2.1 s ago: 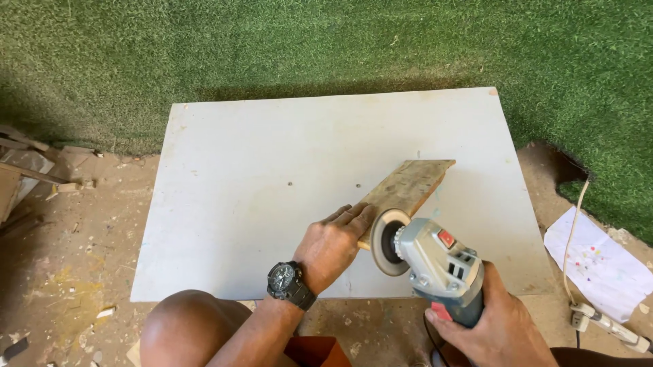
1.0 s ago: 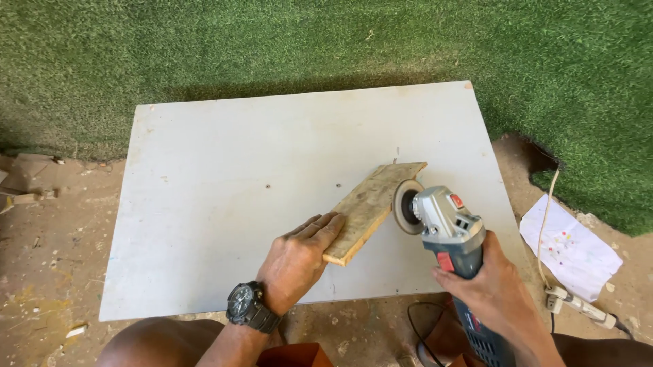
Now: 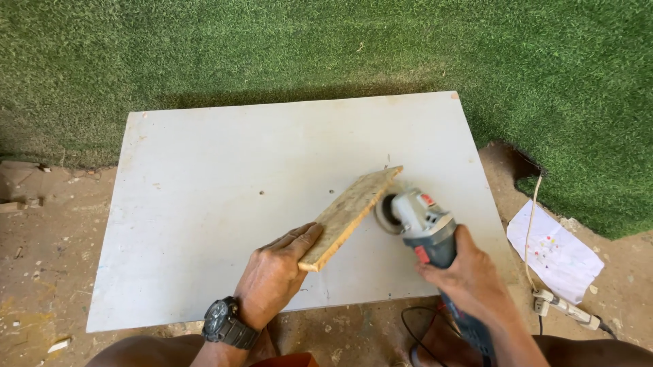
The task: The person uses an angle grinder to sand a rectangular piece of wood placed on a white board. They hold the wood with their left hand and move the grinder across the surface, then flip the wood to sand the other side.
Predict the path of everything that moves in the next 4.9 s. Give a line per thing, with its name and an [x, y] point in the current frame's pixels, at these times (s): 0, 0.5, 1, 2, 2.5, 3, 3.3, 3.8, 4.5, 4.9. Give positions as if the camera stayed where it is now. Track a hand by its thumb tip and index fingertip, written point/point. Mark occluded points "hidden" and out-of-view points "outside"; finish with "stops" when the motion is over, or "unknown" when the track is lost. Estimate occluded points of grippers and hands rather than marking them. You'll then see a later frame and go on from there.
rectangular wooden plank: [349, 212] [350, 207] [355, 206] [357, 201] [366, 197] [363, 204] [360, 214] [317, 203] [330, 206] [338, 186]
blue and silver angle grinder: [434, 247] [462, 252] [431, 266] [446, 250] [426, 284] [443, 265] [461, 241] [468, 250] [451, 260] [445, 264]
left hand: [309, 254]/[320, 224] [309, 249]/[324, 216] [315, 252]/[329, 218] [321, 242]/[327, 219] [325, 246]/[337, 215] [325, 249]/[338, 218] [325, 254]/[324, 226] [275, 225]/[225, 197] [292, 230]/[301, 205] [299, 230]/[295, 222]
right hand: [417, 271]/[441, 244] [437, 270]/[464, 243] [413, 292]/[438, 255] [422, 273]/[449, 235] [411, 313]/[450, 279] [424, 290]/[456, 261] [443, 259]/[475, 250] [447, 265]/[466, 246] [430, 276]/[449, 253] [424, 285]/[443, 256]

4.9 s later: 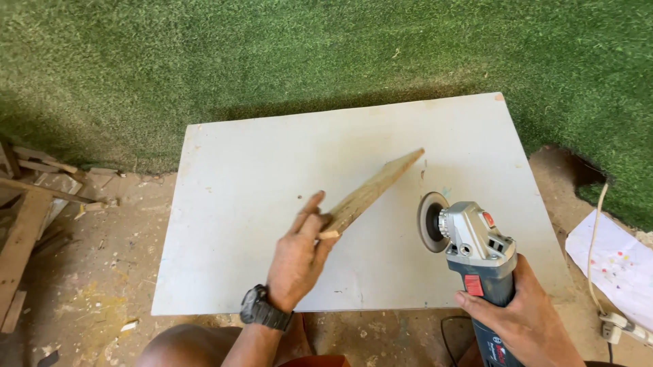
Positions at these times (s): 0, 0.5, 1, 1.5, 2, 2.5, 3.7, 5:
rectangular wooden plank: [371, 192] [377, 195] [384, 203] [384, 203] [385, 208] [385, 209] [380, 220] [378, 228]
blue and silver angle grinder: [485, 275] [453, 288] [441, 291] [444, 286] [455, 280] [457, 279] [463, 268] [472, 251]
left hand: [332, 234]/[328, 225] [353, 240]/[353, 211] [343, 257]/[359, 222] [341, 259]/[359, 222] [343, 260]/[361, 224] [346, 259]/[361, 225] [335, 266]/[355, 230] [329, 272]/[353, 238]
right hand: [460, 296]/[482, 267] [433, 313]/[465, 279] [424, 315]/[456, 282] [423, 315]/[457, 276] [439, 307]/[476, 277] [438, 302]/[476, 273] [443, 292]/[478, 264] [452, 274]/[489, 248]

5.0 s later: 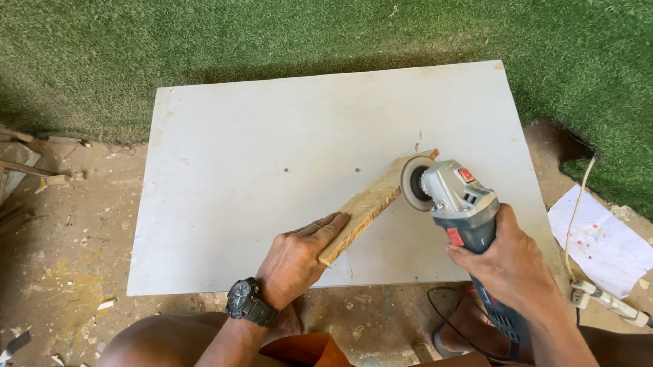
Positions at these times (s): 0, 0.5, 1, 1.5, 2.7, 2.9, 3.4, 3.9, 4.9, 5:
rectangular wooden plank: [372, 202] [366, 200] [371, 200] [366, 201] [363, 208] [363, 207] [360, 207] [361, 205] [356, 206] [353, 205]
blue and silver angle grinder: [468, 226] [443, 255] [467, 226] [447, 243] [482, 226] [462, 245] [484, 211] [465, 232] [460, 223] [472, 212]
left hand: [320, 249]/[346, 213] [324, 244]/[345, 211] [317, 251]/[344, 211] [323, 245]/[344, 210] [304, 251]/[338, 217] [292, 256]/[337, 217] [303, 252]/[333, 216] [292, 255]/[337, 214] [295, 250]/[335, 215] [305, 245]/[332, 213]
right hand: [448, 250]/[486, 223] [422, 276]/[457, 244] [448, 251]/[489, 229] [429, 273]/[463, 233] [462, 248]/[500, 233] [446, 270]/[479, 242] [463, 230]/[496, 213] [448, 258]/[482, 230] [443, 252]/[473, 213] [448, 242]/[482, 204]

